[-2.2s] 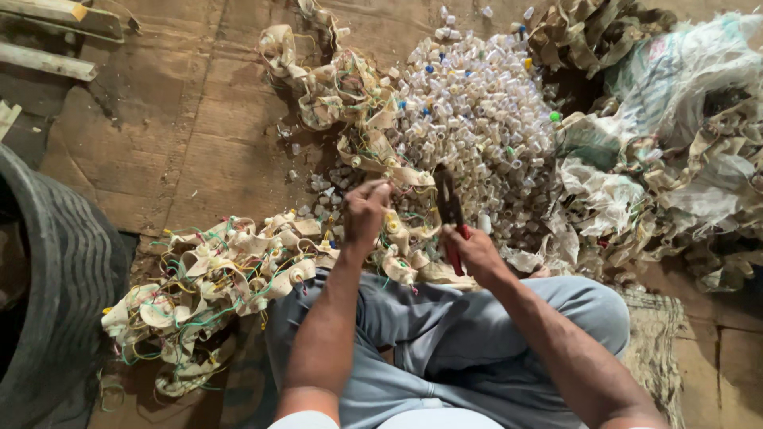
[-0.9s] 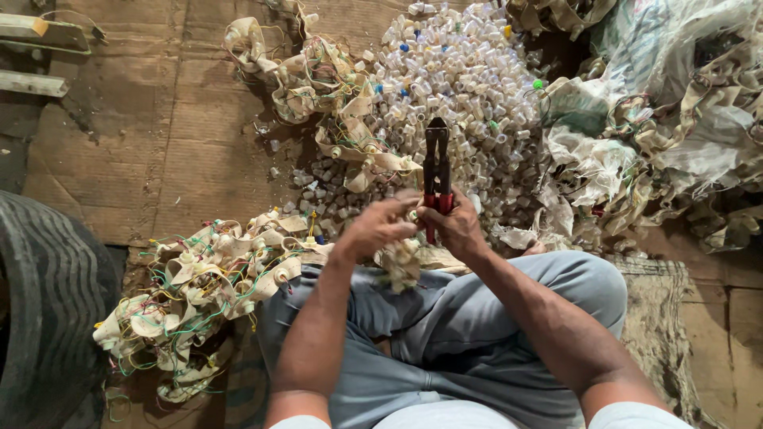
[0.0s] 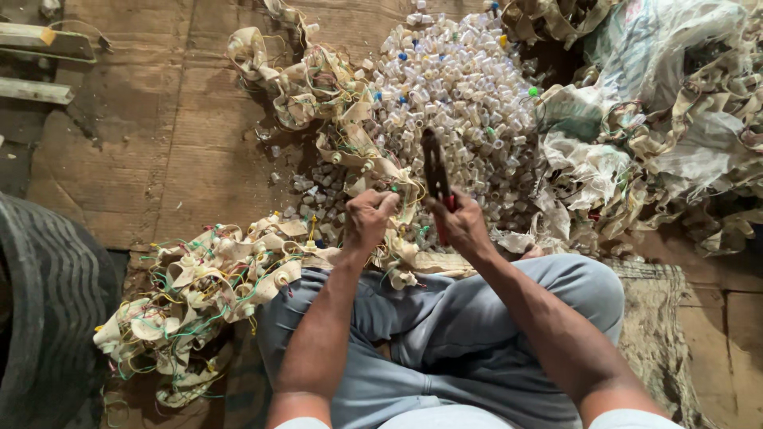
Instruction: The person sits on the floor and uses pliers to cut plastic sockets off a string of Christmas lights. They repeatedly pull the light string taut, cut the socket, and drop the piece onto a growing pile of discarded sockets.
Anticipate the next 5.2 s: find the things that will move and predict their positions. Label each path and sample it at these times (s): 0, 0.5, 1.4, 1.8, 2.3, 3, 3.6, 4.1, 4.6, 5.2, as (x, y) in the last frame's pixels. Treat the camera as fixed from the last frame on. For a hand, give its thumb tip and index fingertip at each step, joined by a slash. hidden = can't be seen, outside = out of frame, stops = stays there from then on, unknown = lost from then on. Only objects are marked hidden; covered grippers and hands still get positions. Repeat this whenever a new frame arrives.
red-handled pliers: (438, 185) (416, 224) (417, 228) (415, 226) (437, 200) (456, 174) (444, 184) (431, 184) (437, 180) (421, 215)
tangled light string with beige strip and sockets: (391, 205) (372, 202) (374, 203) (374, 200) (379, 206) (388, 215) (386, 214) (396, 199) (397, 199) (378, 195)
left hand: (394, 197)/(394, 199) (374, 195)/(376, 197) (381, 209)/(372, 218) (382, 202)/(377, 206) (364, 193)/(373, 196) (376, 202)/(383, 207) (368, 202)/(376, 205) (417, 216)/(417, 201) (412, 212)/(416, 199) (372, 183)/(369, 175)
right hand: (428, 201)/(432, 204) (428, 249)/(416, 231) (428, 245)/(423, 228) (415, 246)/(420, 241) (420, 217)/(427, 212) (431, 197)/(445, 186) (426, 207)/(436, 199) (425, 213)/(431, 182) (424, 203)/(431, 182) (419, 231)/(418, 231)

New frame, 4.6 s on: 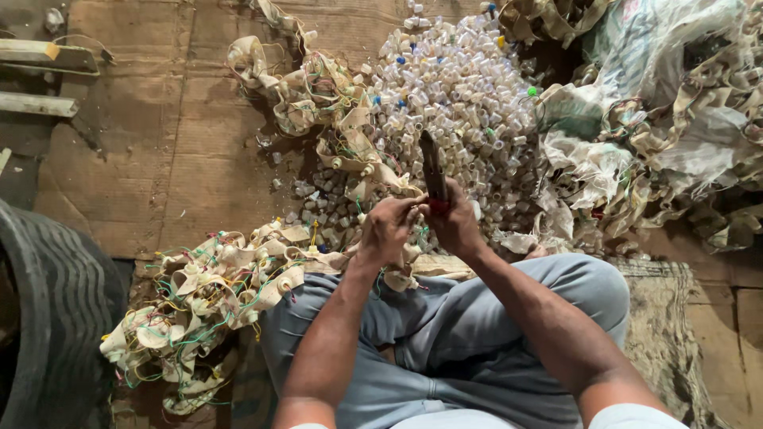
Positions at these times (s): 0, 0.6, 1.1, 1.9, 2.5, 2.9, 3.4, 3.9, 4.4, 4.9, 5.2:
red-handled pliers: (435, 182) (421, 218) (416, 224) (436, 210) (456, 179) (431, 194) (448, 183) (434, 206) (422, 230) stops
tangled light string with beige strip and sockets: (396, 203) (377, 199) (374, 194) (374, 201) (383, 209) (386, 205) (380, 204) (372, 196) stops
left hand: (411, 215)/(415, 202) (371, 187)/(367, 180) (382, 196)/(381, 188) (363, 185)/(366, 181) (362, 213)/(373, 203) (402, 211)/(403, 190) (410, 222)/(407, 206) (392, 198)/(382, 189) (389, 196)/(384, 186) (394, 205)/(390, 192) (396, 203)/(395, 192)
right hand: (423, 206)/(430, 185) (419, 234)/(418, 233) (419, 246)/(416, 220) (429, 218)/(428, 216) (438, 195)/(444, 185) (425, 214)/(423, 196) (430, 201)/(437, 193) (426, 219)/(427, 216) (422, 250)/(428, 249) (425, 248)/(425, 248) (413, 240)/(423, 247)

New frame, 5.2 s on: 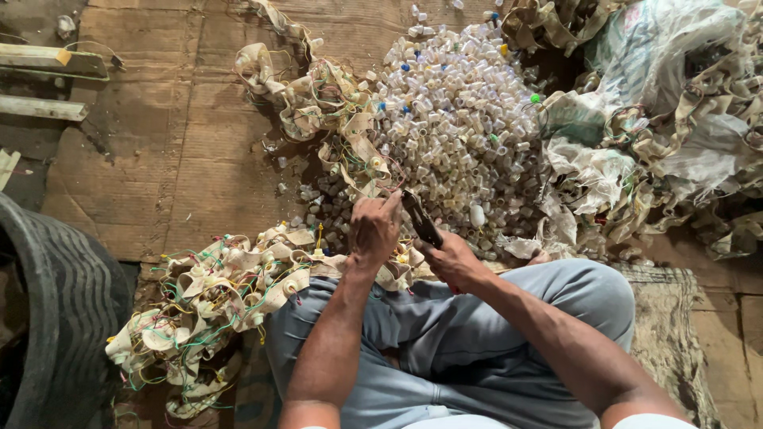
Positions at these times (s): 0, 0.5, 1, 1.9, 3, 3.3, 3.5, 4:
red-handled pliers: (427, 230) (447, 205) (436, 213) (439, 200) (437, 222) (437, 229) (425, 238) (427, 237)
tangled light string with beige strip and sockets: (379, 197) (386, 213) (393, 221) (394, 207) (382, 202) stops
left hand: (400, 207)/(399, 195) (417, 236)/(423, 230) (414, 237)/(410, 228) (417, 228)/(412, 207) (398, 209)/(395, 204) (390, 203)/(386, 198) (392, 202)/(387, 197) (391, 207)/(391, 205)
right hand: (417, 244)/(427, 251) (428, 215)/(431, 210) (420, 225)/(420, 211) (423, 218)/(430, 211) (428, 224)/(429, 228) (433, 237)/(429, 229) (430, 254)/(417, 243) (434, 253)/(422, 223)

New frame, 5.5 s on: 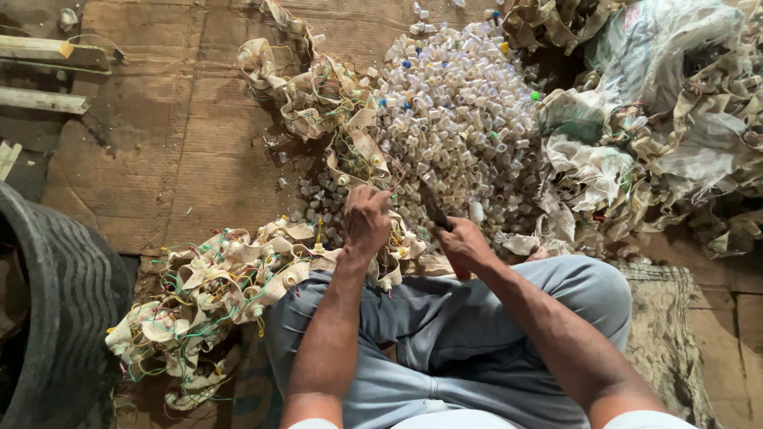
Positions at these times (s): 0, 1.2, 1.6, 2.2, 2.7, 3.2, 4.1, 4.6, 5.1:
red-handled pliers: (440, 222) (474, 188) (455, 184) (432, 176) (455, 171) (452, 178) (424, 222) (424, 223) (444, 200)
left hand: (383, 202)/(388, 198) (376, 195)/(368, 202) (377, 194)/(368, 181) (410, 218)/(410, 198) (412, 209)/(404, 197) (415, 201)/(414, 202) (382, 187)/(382, 184) stops
right hand: (429, 224)/(438, 240) (468, 189)/(465, 195) (449, 202)/(445, 198) (419, 208)/(424, 181) (441, 194)/(450, 171) (441, 195)/(448, 175) (439, 250)/(425, 220) (435, 250)/(421, 220) (439, 218)/(443, 231)

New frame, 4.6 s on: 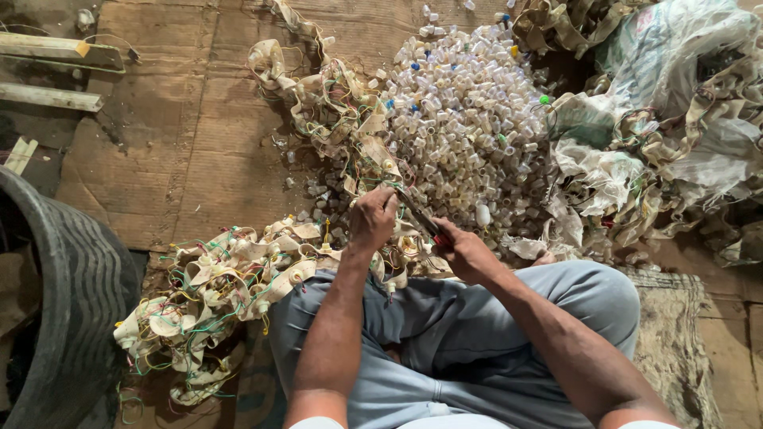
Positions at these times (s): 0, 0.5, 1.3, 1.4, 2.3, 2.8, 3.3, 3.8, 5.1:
red-handled pliers: (430, 226) (451, 203) (422, 220) (421, 222) (442, 192) (463, 187) (457, 190) (440, 217) (432, 231)
tangled light string with beige strip and sockets: (385, 193) (385, 197) (375, 209) (376, 208) (404, 203) (407, 205) (410, 210) (393, 199) (392, 196)
left hand: (394, 196)/(392, 189) (390, 195)/(390, 190) (362, 198)/(354, 197) (364, 194)/(353, 189) (430, 230)/(425, 199) (424, 219)/(419, 205) (426, 215)/(427, 210) (401, 195)/(398, 190) (399, 200)/(402, 194)
right hand: (441, 253)/(427, 223) (445, 221)/(449, 235) (420, 239)/(419, 233) (421, 242)/(422, 241) (433, 215)/(437, 203) (442, 208)/(452, 190) (441, 208)/(444, 197) (439, 231)/(437, 228) (421, 244)/(433, 250)

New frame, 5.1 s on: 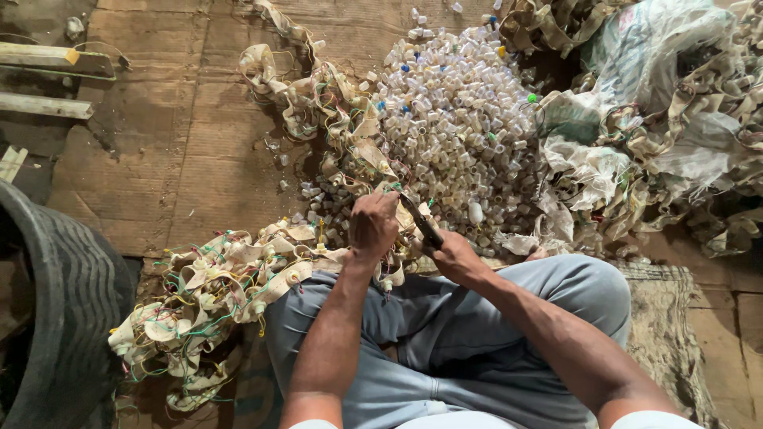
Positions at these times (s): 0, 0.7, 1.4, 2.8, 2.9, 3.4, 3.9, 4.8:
red-handled pliers: (427, 231) (430, 224) (423, 225) (421, 231) (422, 229) (421, 229) (422, 230) (443, 212)
left hand: (394, 201)/(397, 195) (398, 195)/(400, 190) (385, 192)/(391, 196) (384, 186)/(385, 186) (384, 188)/(384, 188) (387, 191)/(386, 188) (387, 194)/(388, 189) (371, 191)/(377, 198)
right hand: (416, 245)/(428, 250) (426, 233)/(431, 237) (423, 236)/(426, 231) (428, 252)/(431, 242) (430, 250)/(432, 242) (425, 249)/(429, 241) (426, 249)/(430, 243) (436, 223)/(439, 234)

